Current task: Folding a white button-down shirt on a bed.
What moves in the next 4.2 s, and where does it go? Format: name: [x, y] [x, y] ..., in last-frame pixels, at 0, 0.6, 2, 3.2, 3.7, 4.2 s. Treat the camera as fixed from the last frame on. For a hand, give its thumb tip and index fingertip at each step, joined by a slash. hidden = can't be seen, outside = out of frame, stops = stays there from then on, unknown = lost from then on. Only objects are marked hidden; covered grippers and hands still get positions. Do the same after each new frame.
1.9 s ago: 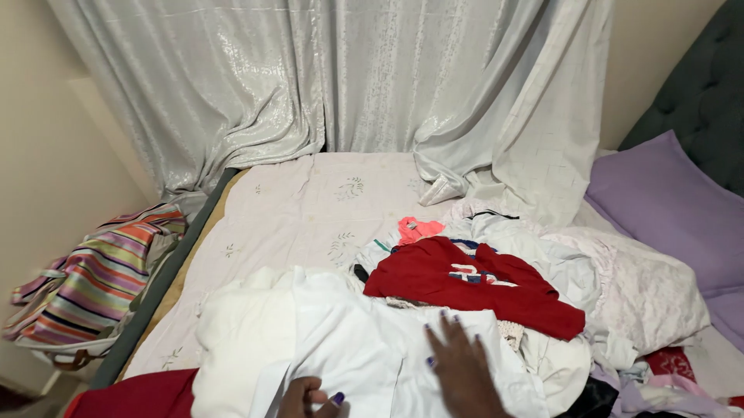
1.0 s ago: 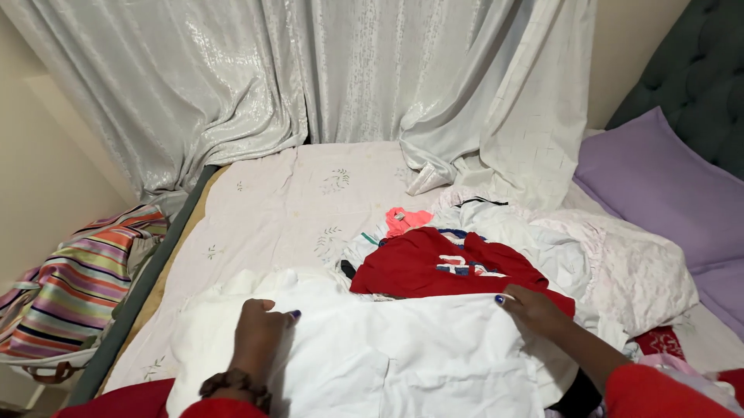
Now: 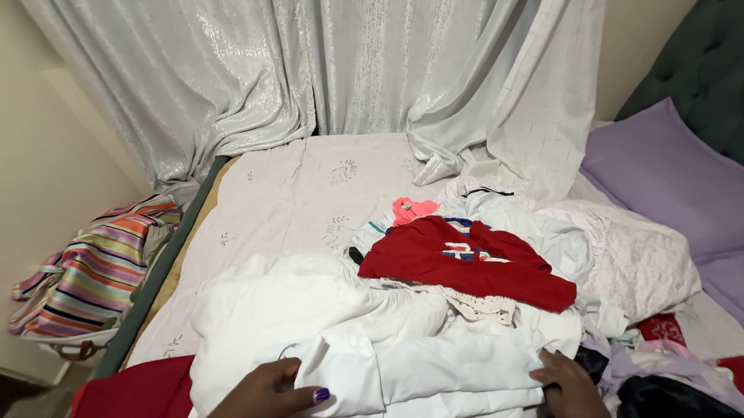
white button-down shirt: [424, 374] [404, 379] [375, 392] [378, 344] [399, 334] [385, 330]
left hand: [316, 394]/[312, 384] [313, 400]/[318, 365] [274, 355]/[292, 344] [248, 306]/[235, 297] [280, 280]/[267, 260] [452, 388]/[439, 315]
right hand: [550, 392]/[528, 367] [377, 404]/[376, 380] [447, 369]/[441, 345] [491, 327]/[510, 322] [536, 323]/[546, 332] [541, 373]/[526, 345]

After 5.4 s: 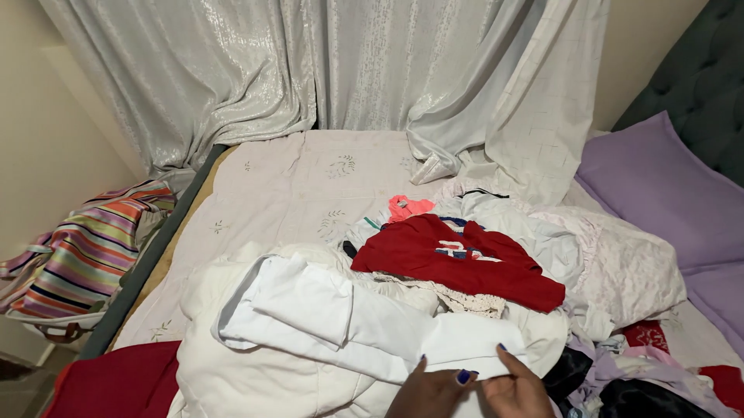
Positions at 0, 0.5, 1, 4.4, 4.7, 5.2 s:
left hand: [462, 374]/[469, 378] [439, 346]/[451, 337] [446, 350]/[460, 338] [386, 379]/[421, 366] [374, 352]/[426, 327] [424, 369]/[435, 348]
right hand: [500, 348]/[486, 340] [528, 381]/[511, 367] [521, 375]/[492, 357] [438, 327]/[442, 311] [431, 330]/[439, 313] [470, 353]/[466, 348]

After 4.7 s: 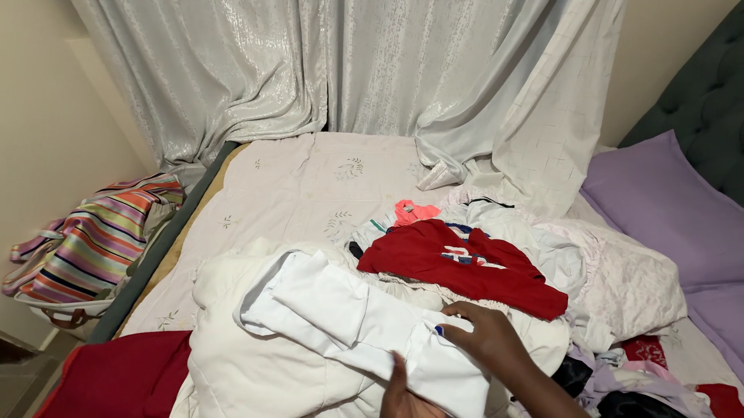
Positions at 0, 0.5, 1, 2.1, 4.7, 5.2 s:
white button-down shirt: [370, 329] [372, 330] [371, 335] [361, 329] [443, 383] [463, 391]
left hand: [383, 348]/[434, 328] [429, 369]/[439, 350] [441, 368]/[413, 315] [375, 387]/[370, 384] unknown
right hand: [439, 330]/[446, 315] [473, 356]/[469, 352] [473, 339]/[471, 326] [421, 329]/[401, 336] [482, 397]/[475, 380] outside/[491, 387]

